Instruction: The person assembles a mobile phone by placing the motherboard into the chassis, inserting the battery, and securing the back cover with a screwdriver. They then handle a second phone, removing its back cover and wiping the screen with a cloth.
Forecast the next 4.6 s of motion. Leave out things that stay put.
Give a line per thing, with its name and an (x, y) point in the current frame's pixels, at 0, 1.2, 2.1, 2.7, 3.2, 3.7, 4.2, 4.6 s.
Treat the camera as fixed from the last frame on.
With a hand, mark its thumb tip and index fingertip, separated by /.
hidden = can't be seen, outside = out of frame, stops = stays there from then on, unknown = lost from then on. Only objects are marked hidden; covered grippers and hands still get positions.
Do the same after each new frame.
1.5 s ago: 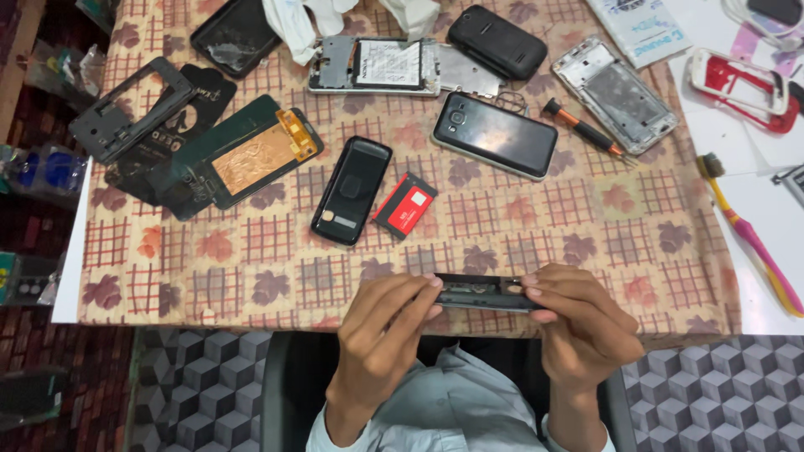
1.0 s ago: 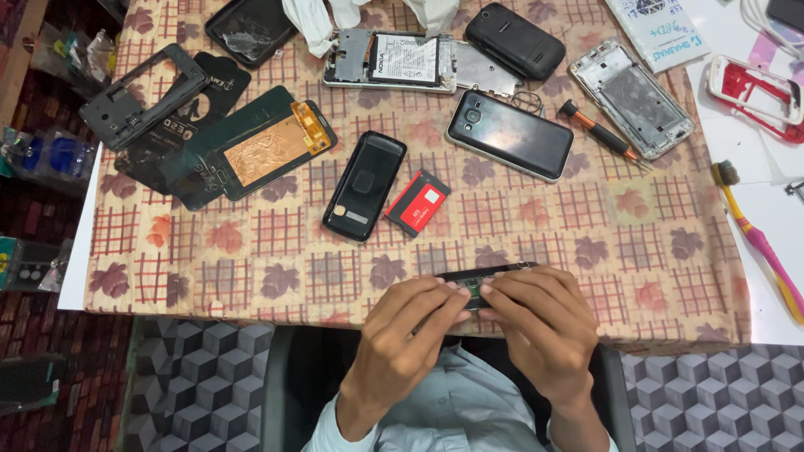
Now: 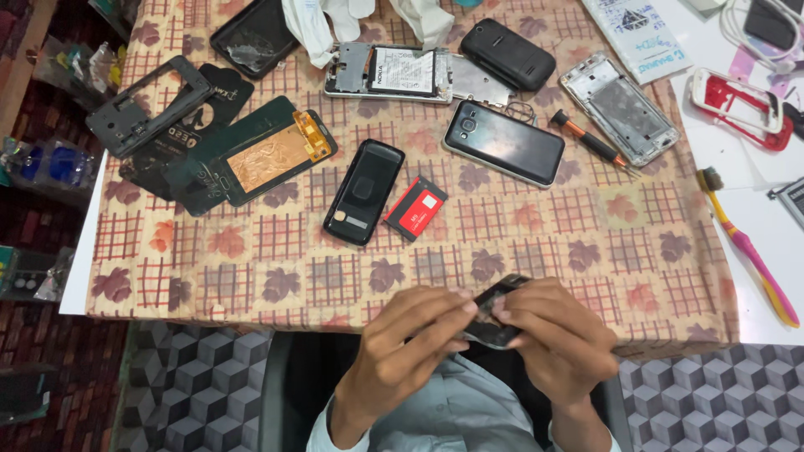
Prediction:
black keypad phone: (491, 316) (524, 317) (521, 306) (533, 318) (503, 307) (493, 301) (512, 291) (506, 306)
left hand: (467, 341)/(469, 307) (537, 368)/(534, 336) (481, 321)/(491, 294) (487, 336)/(490, 308) (453, 298)/(455, 281) (444, 286)/(449, 269) (464, 315)/(467, 272) (476, 322)/(457, 286)
right hand: (495, 334)/(509, 307) (542, 358)/(546, 323) (551, 305)/(553, 291) (611, 318)/(582, 303) (546, 300)/(539, 280) (547, 295)/(540, 272) (583, 285)/(561, 258) (550, 311)/(555, 294)

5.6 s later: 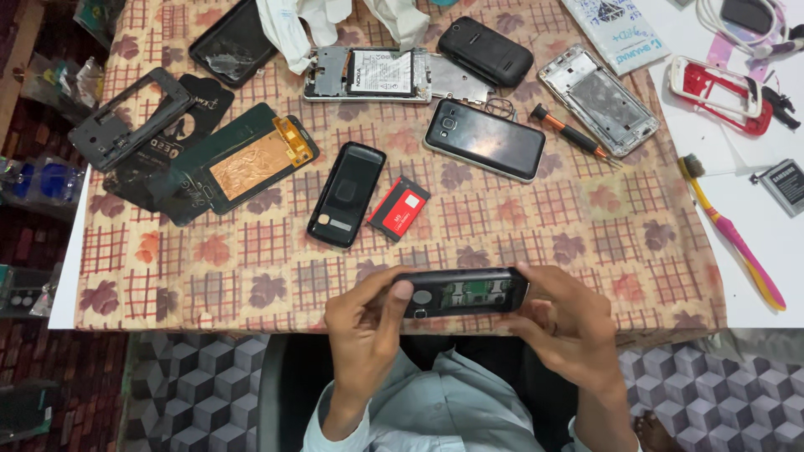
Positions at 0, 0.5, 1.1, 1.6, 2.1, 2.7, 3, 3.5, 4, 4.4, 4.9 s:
black keypad phone: (462, 293) (470, 294) (479, 299) (481, 297) (478, 298) (480, 290) (478, 279) (475, 269) (477, 261) (482, 255) (455, 263)
left hand: (407, 282)/(414, 267) (431, 318)/(421, 266) (451, 319)/(441, 288) (443, 316)/(438, 285) (441, 315)/(439, 291) (426, 310)/(433, 281) (428, 305)/(438, 277) (441, 307)/(441, 277) outside/(466, 448) (452, 434)/(460, 410) (443, 433)/(440, 419)
right hand: (505, 319)/(521, 267) (524, 301)/(519, 275) (516, 308)/(519, 282) (525, 298)/(519, 280) (526, 287)/(515, 277) (522, 294)/(515, 274) (519, 310)/(516, 280) (523, 299)/(515, 271) (526, 282)/(521, 256) (531, 267)/(527, 241) (466, 263)/(437, 236)

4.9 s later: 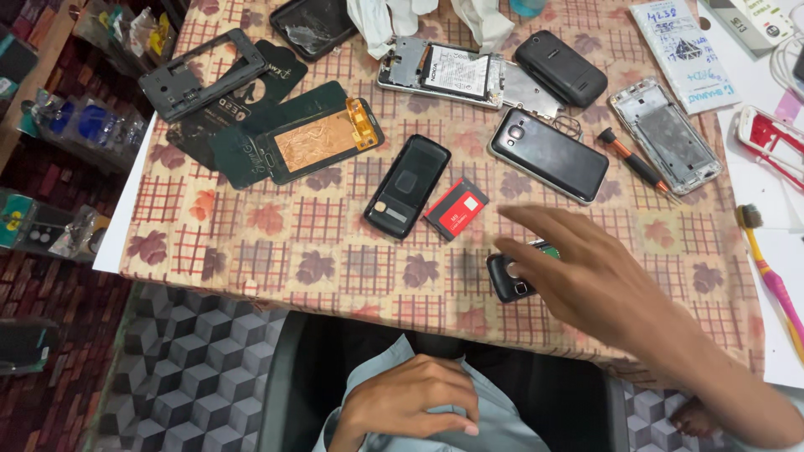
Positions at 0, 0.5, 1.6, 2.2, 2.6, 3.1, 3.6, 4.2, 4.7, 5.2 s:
black keypad phone: (518, 272) (518, 272) (548, 265) (541, 260) (550, 254) (550, 254) (547, 262) (542, 261) stops
red phone battery: (456, 208) (458, 213) (606, 229) (591, 253) (577, 288) (559, 288) (572, 261) (583, 253) (572, 264) (556, 266)
left hand: (473, 438)/(468, 424) (473, 435)/(470, 423) (507, 300)/(493, 249) (501, 288)/(499, 239) (552, 309)/(558, 261) (546, 297)/(550, 267) (518, 311)/(526, 241) (501, 278)/(512, 228) (501, 280)/(513, 233) (504, 279)/(511, 234)
right hand: (528, 274)/(505, 242) (480, 237)/(458, 185) (636, 229)/(632, 196) (620, 257)/(628, 232) (604, 307)/(640, 278) (557, 315)/(566, 279) (569, 290)/(593, 230) (591, 276)/(583, 222) (568, 288)/(562, 243) (563, 292)/(542, 257)

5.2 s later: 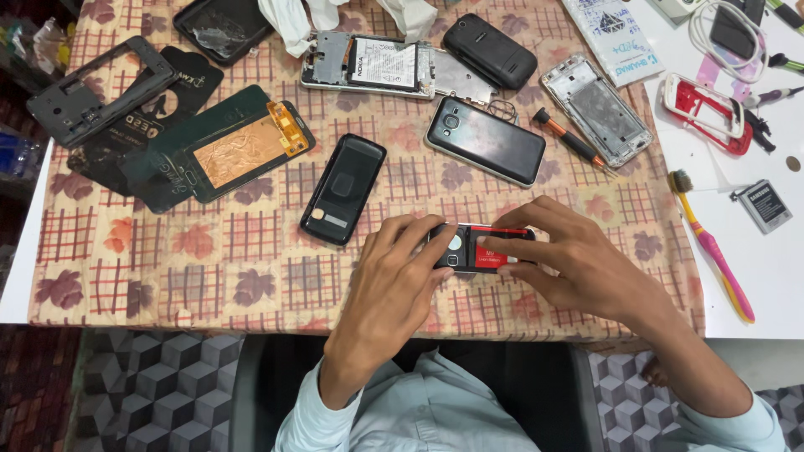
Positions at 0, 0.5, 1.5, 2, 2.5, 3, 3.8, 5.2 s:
left hand: (448, 271)/(450, 224) (441, 272)/(450, 225) (445, 272)/(450, 225) (444, 271)/(448, 226) (442, 272)/(450, 225) (446, 273)/(453, 225) (446, 271)/(451, 224) (463, 275)/(466, 250)
right hand: (509, 275)/(485, 243) (504, 286)/(472, 245) (512, 271)/(491, 247) (524, 275)/(506, 229) (554, 263)/(528, 242) (531, 267)/(525, 235) (529, 271)/(522, 246) (525, 268)/(523, 243)

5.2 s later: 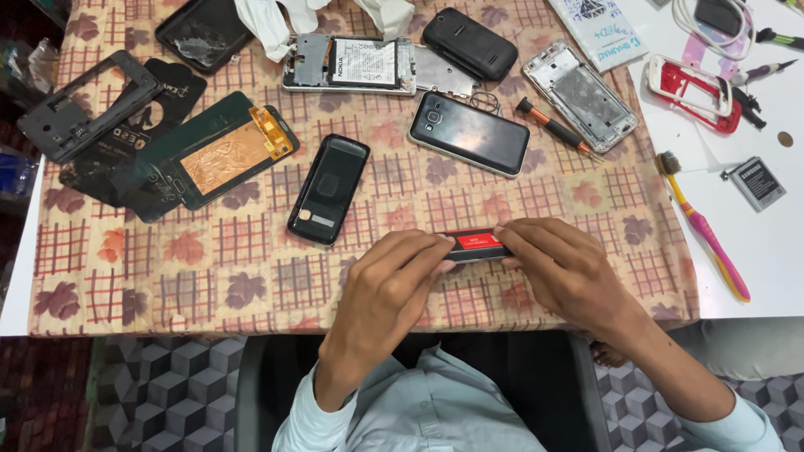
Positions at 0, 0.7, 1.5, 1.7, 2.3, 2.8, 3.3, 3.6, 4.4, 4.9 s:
black keypad phone back cover: (329, 188) (329, 188) (325, 187) (329, 188) (342, 196) stops
orange and black screwdriver: (559, 129) (559, 129) (559, 129) (559, 129) (559, 129) (549, 126) (559, 117) (460, 153) (369, 160) (355, 169)
left hand: (444, 267)/(446, 242) (384, 273)/(379, 260) (318, 249)/(290, 200) (325, 252)/(295, 205) (323, 250)/(306, 209) (332, 257)/(305, 207) stops
right hand: (509, 257)/(504, 232) (500, 293)/(495, 253) (608, 213)/(601, 188) (643, 222)/(651, 190) (584, 185)/(580, 143) (560, 154)/(569, 138) (576, 155)/(568, 76) (489, 187)/(468, 88) (382, 193)/(380, 102) (373, 197)/(379, 120)

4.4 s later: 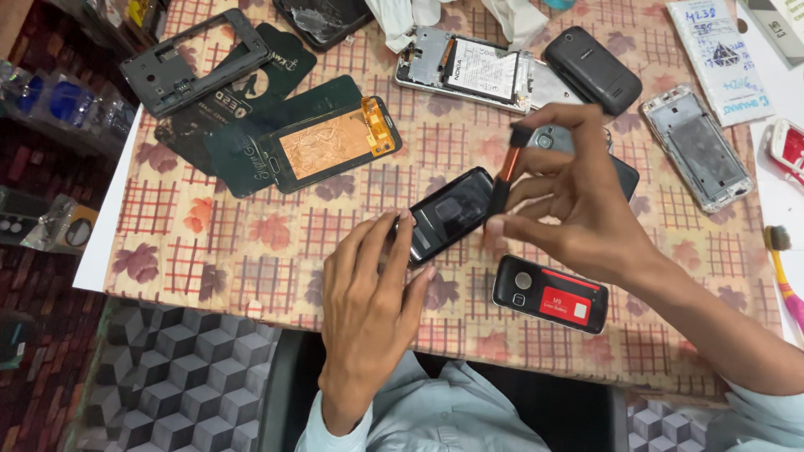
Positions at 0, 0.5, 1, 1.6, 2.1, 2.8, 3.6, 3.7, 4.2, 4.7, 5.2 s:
orange and black screwdriver: (502, 186) (479, 190) (476, 192) (568, 181) (712, 277) (674, 319) (673, 321) (672, 326) (661, 331) (680, 330) (681, 336)
left hand: (427, 274)/(403, 215) (427, 274)/(403, 213) (427, 277)/(406, 212) (429, 280)/(412, 216) (527, 341)/(545, 316) (583, 357)/(599, 350) (605, 378)/(595, 339) (608, 375)/(595, 338) (587, 351)/(585, 337) (565, 333)/(584, 316) (559, 341)/(583, 328)
right hand: (498, 220)/(531, 126) (480, 219)/(520, 144) (477, 214)/(517, 145) (549, 205)/(636, 135) (675, 297)/(803, 261) (643, 335)/(748, 299) (647, 336)/(747, 311) (645, 334)/(744, 315) (633, 335)/(736, 324) (648, 341)/(756, 329) (648, 340)/(762, 344)

